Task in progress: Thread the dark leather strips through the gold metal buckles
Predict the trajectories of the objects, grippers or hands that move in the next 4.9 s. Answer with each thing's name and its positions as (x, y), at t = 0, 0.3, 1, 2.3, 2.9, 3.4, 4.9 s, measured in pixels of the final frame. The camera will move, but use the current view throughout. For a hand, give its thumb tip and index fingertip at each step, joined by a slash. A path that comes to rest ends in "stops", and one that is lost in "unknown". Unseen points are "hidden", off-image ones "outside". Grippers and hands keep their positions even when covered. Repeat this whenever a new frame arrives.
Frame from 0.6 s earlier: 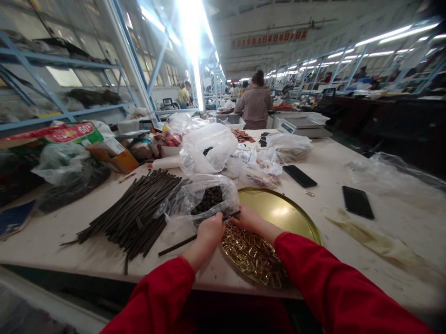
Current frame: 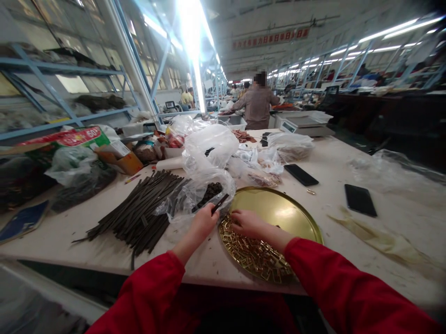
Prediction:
dark leather strip: (217, 206) (222, 216) (221, 234) (196, 253) (195, 258) (200, 259) (215, 256)
left hand: (217, 211)/(217, 211) (221, 220)/(221, 223) (216, 244)/(222, 246) (196, 251)/(203, 256) (196, 259)/(204, 257) (199, 263)/(207, 261) (212, 259)/(213, 277)
right hand: (232, 227)/(230, 222) (232, 243)/(231, 242) (249, 220)/(245, 217) (224, 215)/(221, 213) (228, 220)/(224, 219) (222, 220)/(219, 217) (267, 222)/(264, 220)

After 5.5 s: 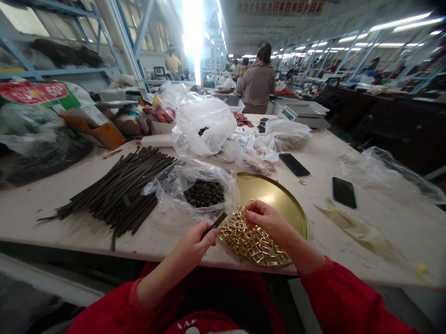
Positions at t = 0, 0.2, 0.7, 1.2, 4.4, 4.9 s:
dark leather strip: (211, 228) (206, 227) (197, 235) (197, 242) hidden (255, 274)
gold metal buckle: (245, 212) (218, 231) (208, 244) (205, 245) (277, 262) (274, 289)
left hand: (220, 230)/(217, 242) (217, 229)/(214, 236) (206, 241)/(203, 248) (201, 245)/(200, 253) unknown
right hand: (243, 212)/(244, 213) (217, 233)/(218, 232) (209, 248)/(212, 250) (202, 254)/(205, 252) (292, 259)/(279, 243) (287, 295)/(275, 286)

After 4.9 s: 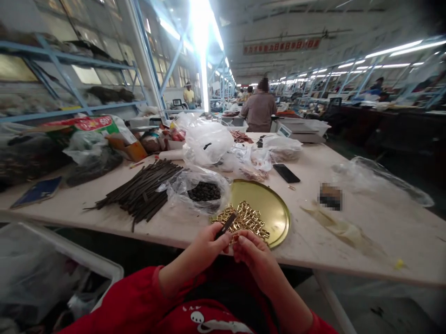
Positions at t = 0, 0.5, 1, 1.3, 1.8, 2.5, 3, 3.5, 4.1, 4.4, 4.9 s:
dark leather strip: (223, 229) (207, 219) (206, 217) (204, 217) (200, 219) (199, 220) (199, 220) (199, 220) (194, 208) (193, 221) (198, 218)
gold metal buckle: (234, 238) (213, 221) (211, 218) (209, 218) (204, 219) (203, 221) (203, 219) (204, 219) (208, 212) (201, 217) (196, 220)
left hand: (231, 234)/(229, 241) (212, 220)/(212, 227) (208, 219)/(209, 225) (206, 219)/(206, 225) (202, 221)/(202, 227) (201, 222)/(200, 227) (200, 221)/(200, 226) (200, 220)/(202, 225) (192, 211)/(195, 219) (193, 221)/(194, 229) (192, 223)/(195, 227)
right hand: (239, 237)/(236, 238) (213, 220)/(215, 222) (212, 216)/(213, 217) (210, 217)/(211, 217) (206, 220)/(203, 220) (205, 221)/(204, 223) (203, 218)/(207, 214) (203, 220)/(207, 215) (209, 210)/(213, 209) (202, 215)/(205, 212) (199, 217)/(203, 214)

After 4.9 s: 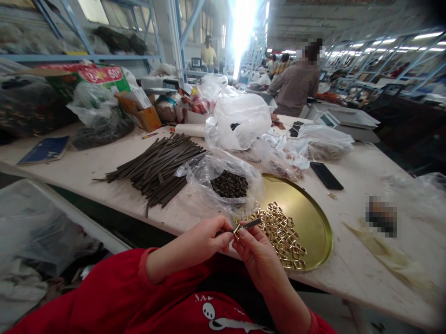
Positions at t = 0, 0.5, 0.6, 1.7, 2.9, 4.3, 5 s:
dark leather strip: (238, 230) (236, 229) (235, 229) (232, 251) (223, 243) (218, 209) (221, 206)
gold metal buckle: (236, 232) (230, 234) (228, 234) (230, 251) (229, 238) (223, 209) (224, 205)
left hand: (231, 235)/(233, 240) (234, 236)/(227, 240) (233, 236)/(225, 239) (232, 252)/(228, 254) (230, 246)/(231, 245) (223, 207)/(224, 212) (222, 207)/(224, 209)
right hand: (242, 230)/(243, 224) (234, 233)/(229, 228) (232, 232)/(227, 227) (235, 255)/(240, 259) (238, 248)/(230, 240) (237, 192)/(234, 194) (225, 206)/(226, 205)

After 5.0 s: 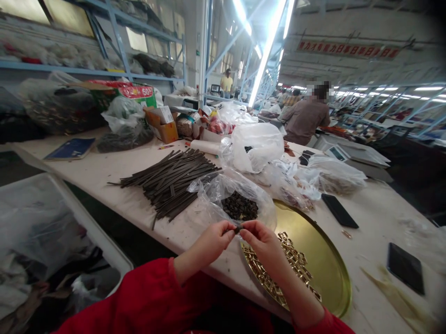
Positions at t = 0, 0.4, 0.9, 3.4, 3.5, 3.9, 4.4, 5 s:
dark leather strip: (235, 230) (234, 233) (234, 238) (226, 279) (225, 280) (214, 272) (205, 234) (194, 222)
gold metal buckle: (238, 230) (232, 232) (238, 241) (232, 279) (236, 280) hidden hidden hidden
small dark leather loop: (240, 228) (242, 235) (236, 240) (228, 280) (227, 282) hidden hidden hidden
left hand: (235, 231)/(237, 234) (228, 236)/(236, 231) (235, 240)/(241, 233) (228, 282)/(224, 292) (225, 282)/(220, 293) (209, 274)/(206, 286) (202, 219)/(199, 219) (184, 177)/(186, 173)

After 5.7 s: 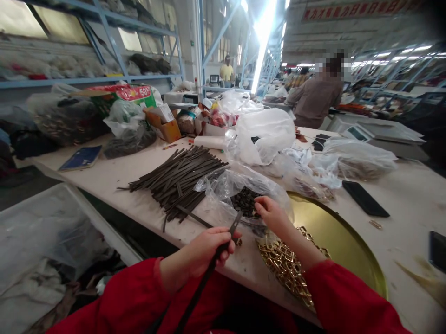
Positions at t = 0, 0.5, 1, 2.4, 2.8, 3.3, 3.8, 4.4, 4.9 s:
dark leather strip: (215, 260) (212, 253) (219, 272) (247, 238) (253, 246) (260, 247) (248, 253) (243, 249) (242, 251)
gold metal buckle: hidden hidden hidden hidden hidden (281, 254) (267, 263) (256, 252) (256, 258)
left hand: (234, 236)/(241, 237) (230, 229)/(238, 228) (241, 249)/(248, 249) (249, 242)/(246, 251) (258, 251)/(255, 258) (279, 253)/(272, 253) (262, 261)/(256, 266) (255, 256)/(250, 259) (261, 257)/(253, 265)
right hand: (255, 203)/(252, 202) (254, 199)/(251, 200) (261, 218)/(255, 213) (308, 226)/(307, 227) (305, 229)/(310, 231) (288, 254)/(286, 257) (264, 273)/(264, 272) (256, 263)/(258, 253) (260, 265)/(256, 262)

